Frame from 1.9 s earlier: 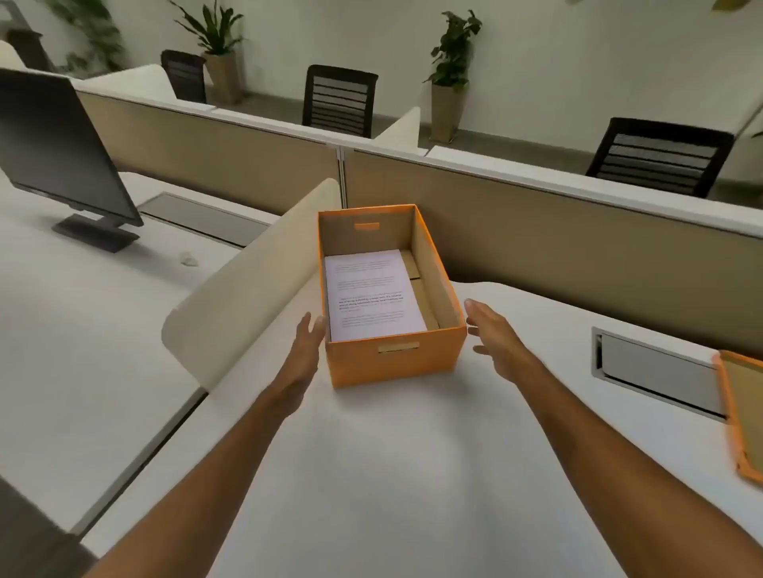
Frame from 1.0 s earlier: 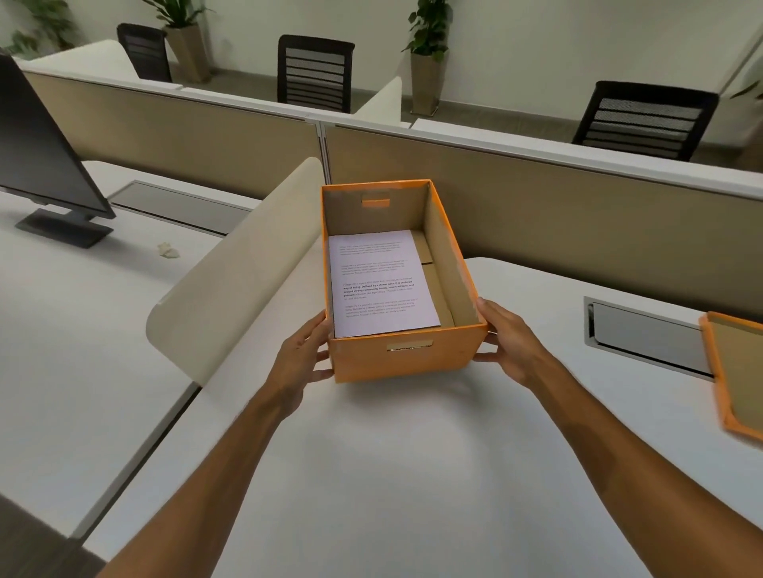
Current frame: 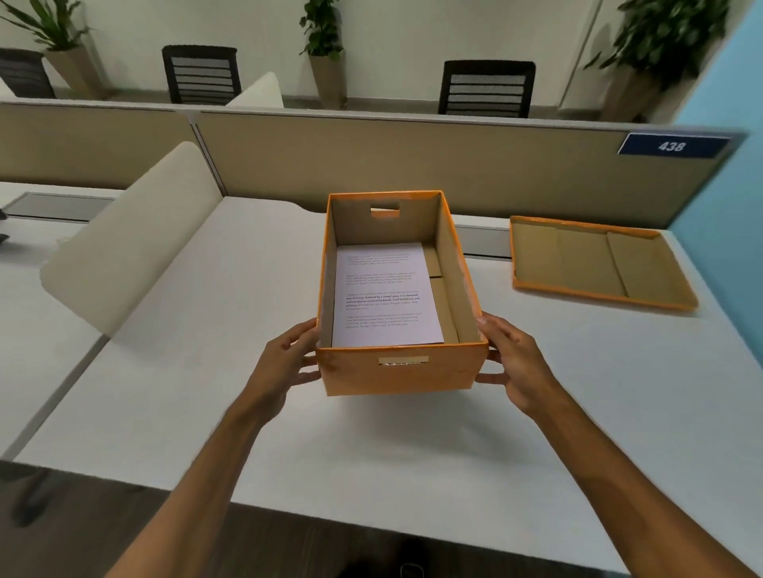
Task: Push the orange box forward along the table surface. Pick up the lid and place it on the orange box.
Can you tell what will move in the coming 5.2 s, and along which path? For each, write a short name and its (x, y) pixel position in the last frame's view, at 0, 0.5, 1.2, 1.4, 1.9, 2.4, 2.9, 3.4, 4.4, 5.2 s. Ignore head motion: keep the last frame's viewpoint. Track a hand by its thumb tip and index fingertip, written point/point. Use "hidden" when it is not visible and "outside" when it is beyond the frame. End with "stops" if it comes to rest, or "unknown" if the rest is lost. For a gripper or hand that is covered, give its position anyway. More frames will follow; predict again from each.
orange cardboard box: (396, 296) (427, 355) (436, 376) (436, 376) (433, 374) (400, 362) stops
orange box lid: (598, 263) (598, 263) (598, 263) (598, 263) (598, 263) (598, 263) (598, 263) (598, 263) (566, 276) (582, 265)
left hand: (319, 321)/(326, 315) (340, 400)/(344, 381) (348, 431)/(352, 408) (348, 432)/(353, 411) (366, 423)/(353, 382) (521, 420)/(517, 377) (650, 365)/(631, 327) (612, 303)/(595, 281) (543, 279)/(522, 277) (554, 258)/(532, 254)
right hand: (481, 317)/(472, 312) (517, 413)/(510, 401) (524, 456)/(522, 438) (524, 457)/(523, 434) (559, 451)/(555, 439) (642, 435)/(629, 419) (748, 382)/(731, 367) (739, 324)/(731, 316) (688, 300)/(689, 297) (731, 322)/(727, 305)

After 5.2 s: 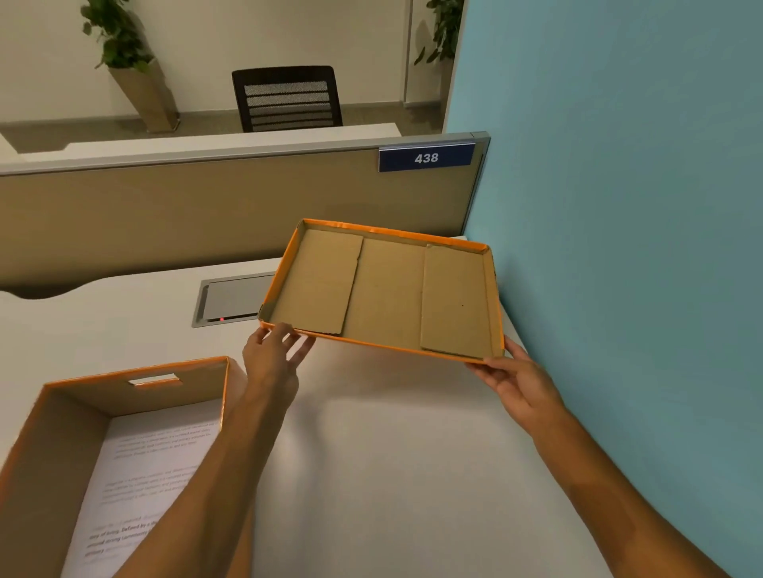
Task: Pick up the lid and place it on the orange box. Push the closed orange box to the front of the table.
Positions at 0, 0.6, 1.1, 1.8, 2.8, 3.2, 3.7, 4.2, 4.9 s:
orange box lid: (387, 292) (381, 367) (339, 433) (97, 547) (100, 471) (67, 478) (55, 577) (64, 572) (87, 561)
left hand: (294, 328)/(279, 322) (426, 488)/(411, 455) (349, 555)/(333, 515) outside outside outside outside outside outside
right hand: (484, 363)/(487, 337) (495, 501)/(501, 444) outside/(481, 547) outside outside outside outside outside outside

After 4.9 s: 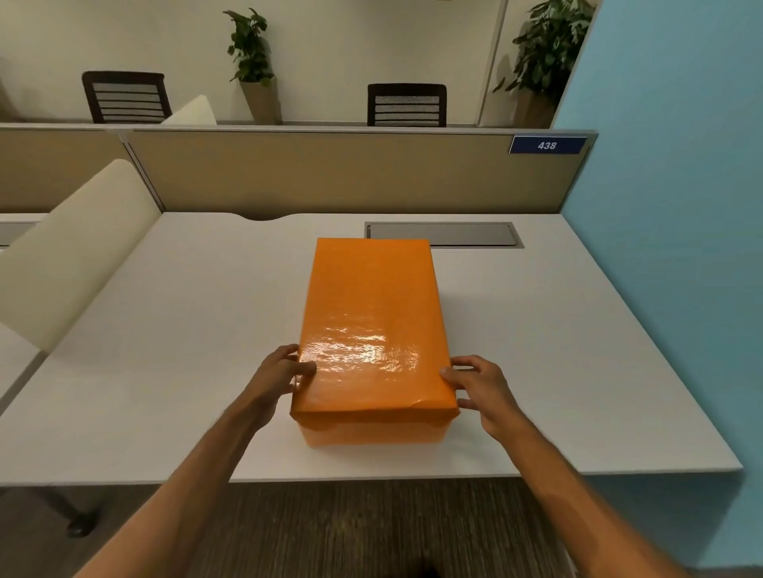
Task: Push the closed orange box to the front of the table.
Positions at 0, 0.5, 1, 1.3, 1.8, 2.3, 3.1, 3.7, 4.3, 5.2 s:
orange cardboard box: (374, 358) (374, 358) (374, 358) (374, 358) (374, 358) (374, 358) (377, 348) (341, 329) (247, 284) (179, 242)
orange box lid: (374, 322) (376, 325) (376, 330) (377, 331) (378, 330) (377, 326) (374, 323) (337, 303) (235, 255) (166, 211)
left hand: (313, 360)/(309, 345) (324, 288)/(319, 281) (323, 248)/(322, 254) (323, 251)/(325, 258) (324, 257)/(327, 261) (315, 293)/(321, 290) (313, 320)/(312, 313) (272, 305)/(270, 299) (172, 253)/(175, 248) (117, 210)/(121, 209)
right hand: (442, 367)/(449, 358) (426, 287)/(440, 280) (423, 247)/(424, 245) (422, 248)/(421, 246) (422, 255)/(426, 258) (434, 292)/(433, 287) (437, 321)/(436, 312) (399, 297)/(400, 287) (287, 249)/(299, 245) (206, 207)/(220, 206)

